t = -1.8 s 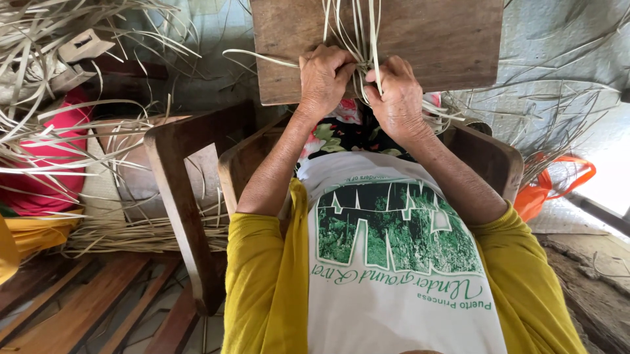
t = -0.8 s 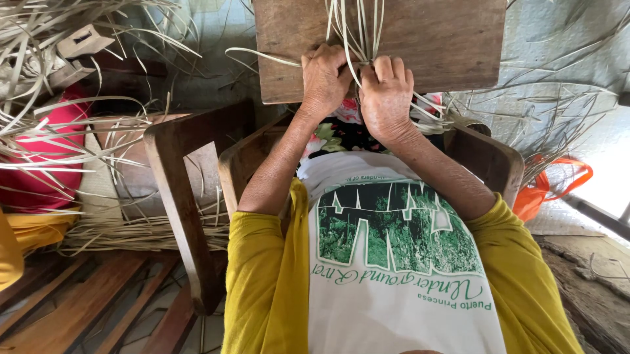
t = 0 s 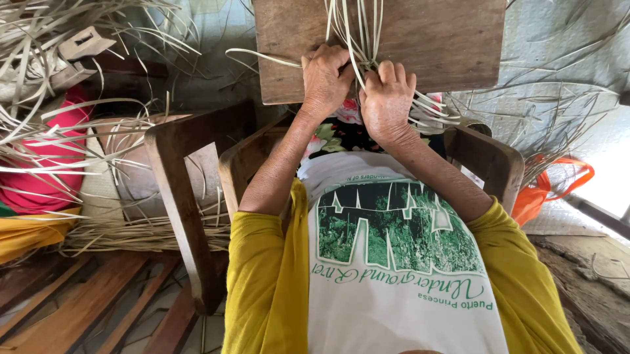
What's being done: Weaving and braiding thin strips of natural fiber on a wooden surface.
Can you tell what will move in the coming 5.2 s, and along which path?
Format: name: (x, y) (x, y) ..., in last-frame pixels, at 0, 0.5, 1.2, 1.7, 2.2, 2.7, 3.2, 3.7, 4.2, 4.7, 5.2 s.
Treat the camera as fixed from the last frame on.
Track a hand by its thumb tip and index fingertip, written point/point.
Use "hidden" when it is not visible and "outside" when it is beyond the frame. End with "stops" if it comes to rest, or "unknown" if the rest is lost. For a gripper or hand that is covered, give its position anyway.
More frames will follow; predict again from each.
right hand: (369, 85)/(375, 86) (376, 96)/(380, 88) (359, 106)/(367, 103) (372, 91)/(375, 84) (374, 78)/(375, 82) (382, 81)/(375, 78) (378, 85)/(382, 83) (361, 81)/(361, 86) (369, 62)/(355, 54) (371, 45)/(368, 35) (359, 63)/(361, 64)

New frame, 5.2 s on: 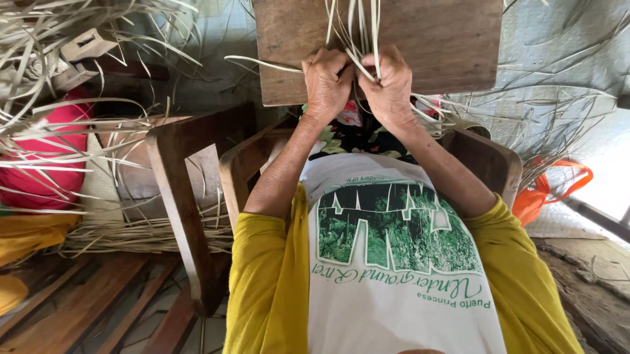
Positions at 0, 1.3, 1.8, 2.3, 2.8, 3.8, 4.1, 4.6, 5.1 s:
braided bundle of pale fiber strips: (358, 59) (366, 70) (367, 70) (365, 70) (363, 64) (362, 71) (365, 77) (365, 70) (367, 67)
left hand: (350, 66)/(351, 69) (358, 73)/(347, 77) (358, 68)/(346, 77) (357, 70)/(356, 74) (362, 68)/(353, 74) (356, 64)/(351, 73) (354, 64)/(347, 73) (361, 70)/(353, 73) (363, 69)/(353, 72)
right hand: (360, 66)/(363, 67) (365, 91)/(378, 84) (372, 82)/(375, 85) (370, 87)/(365, 86) (375, 72)/(360, 59) (362, 88)/(364, 89) (357, 93)/(362, 96) (371, 83)/(385, 76) (370, 81)/(374, 80)

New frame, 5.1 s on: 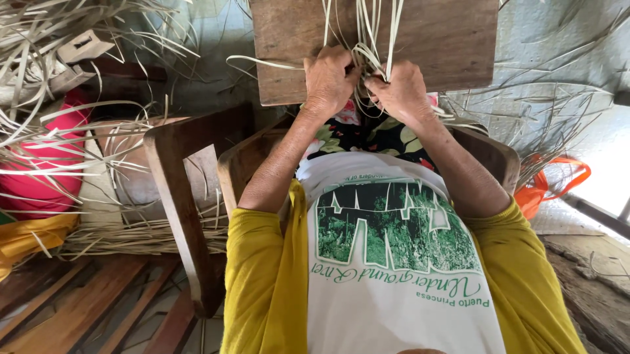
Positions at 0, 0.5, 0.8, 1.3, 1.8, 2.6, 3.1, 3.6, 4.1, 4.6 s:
braided bundle of pale fiber strips: (364, 67) (365, 68) (363, 64) (362, 62) (363, 65) (362, 74) (365, 68) (365, 68) (368, 73) (368, 80)
left hand: (360, 68)/(351, 72) (362, 68)/(352, 69) (358, 70)/(353, 70) (358, 68)/(349, 74) (365, 67)/(352, 73) (360, 72)/(355, 77) (366, 69)/(354, 76) (366, 66)/(355, 76) (367, 62)/(359, 68) outside
right hand: (367, 81)/(371, 80) (370, 86)/(373, 87) (370, 67)/(364, 67) (373, 54)/(373, 47) (376, 73)/(381, 65) (368, 96)/(375, 97) (474, 66)/(595, 19) (376, 77)/(379, 61) (364, 89)/(371, 104) (371, 96)/(369, 109)

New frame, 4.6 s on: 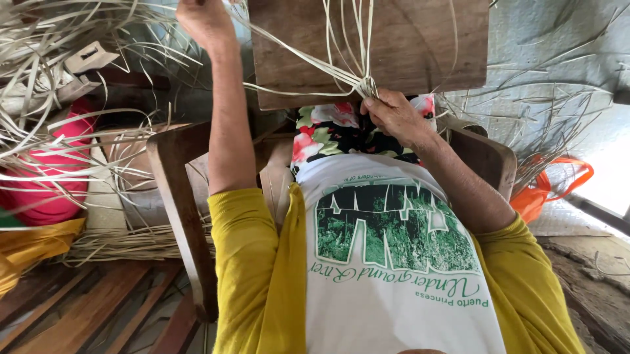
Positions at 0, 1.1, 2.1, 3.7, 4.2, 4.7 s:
braided bundle of pale fiber strips: (365, 85) (360, 78) (360, 82) (354, 96) (356, 80) (352, 75)
left hand: outside (358, 65)/(363, 71) (352, 64)/(369, 74) outside/(310, 11) (296, 3)/outside (339, 70)/(339, 80)
right hand: (368, 100)/(366, 113) (368, 81)/(364, 90) (375, 79)/(386, 94) (390, 95)/(365, 113) (360, 84)/(359, 96) (354, 79)/(354, 94)

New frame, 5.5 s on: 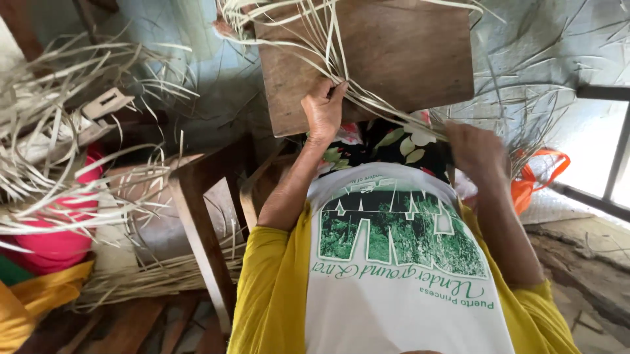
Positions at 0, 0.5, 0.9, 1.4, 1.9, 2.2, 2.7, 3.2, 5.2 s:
braided bundle of pale fiber strips: (345, 87) (347, 83) (345, 78) (347, 85) (375, 86) (379, 106) (363, 88) (351, 82) (353, 75)
left hand: (343, 81)/(337, 85) (347, 85)/(334, 92) (348, 82)/(338, 85) (351, 86)/(346, 85) (376, 70)/(365, 78) (288, 21)/(289, 36) outside (355, 82)/(344, 82) (354, 74)/(341, 83)
right hand: (441, 123)/(452, 142) (366, 63)/(368, 71) (352, 65)/(354, 69) (367, 64)/(367, 71) (372, 96)/(371, 102) (379, 113)/(379, 124) (361, 99)/(361, 112) (351, 100)/(357, 104) (450, 49)/(446, 45)

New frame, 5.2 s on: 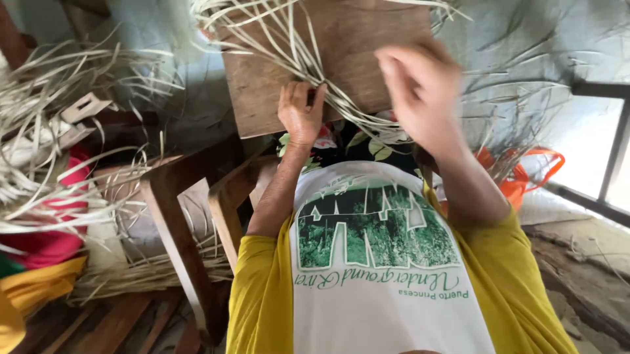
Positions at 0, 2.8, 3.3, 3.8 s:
loose pale fiber strip: (413, 3) hidden hidden (375, 31)
left hand: (323, 83)/(312, 91) (330, 88)/(315, 92) (329, 86)/(313, 90) (319, 106)/(328, 94)

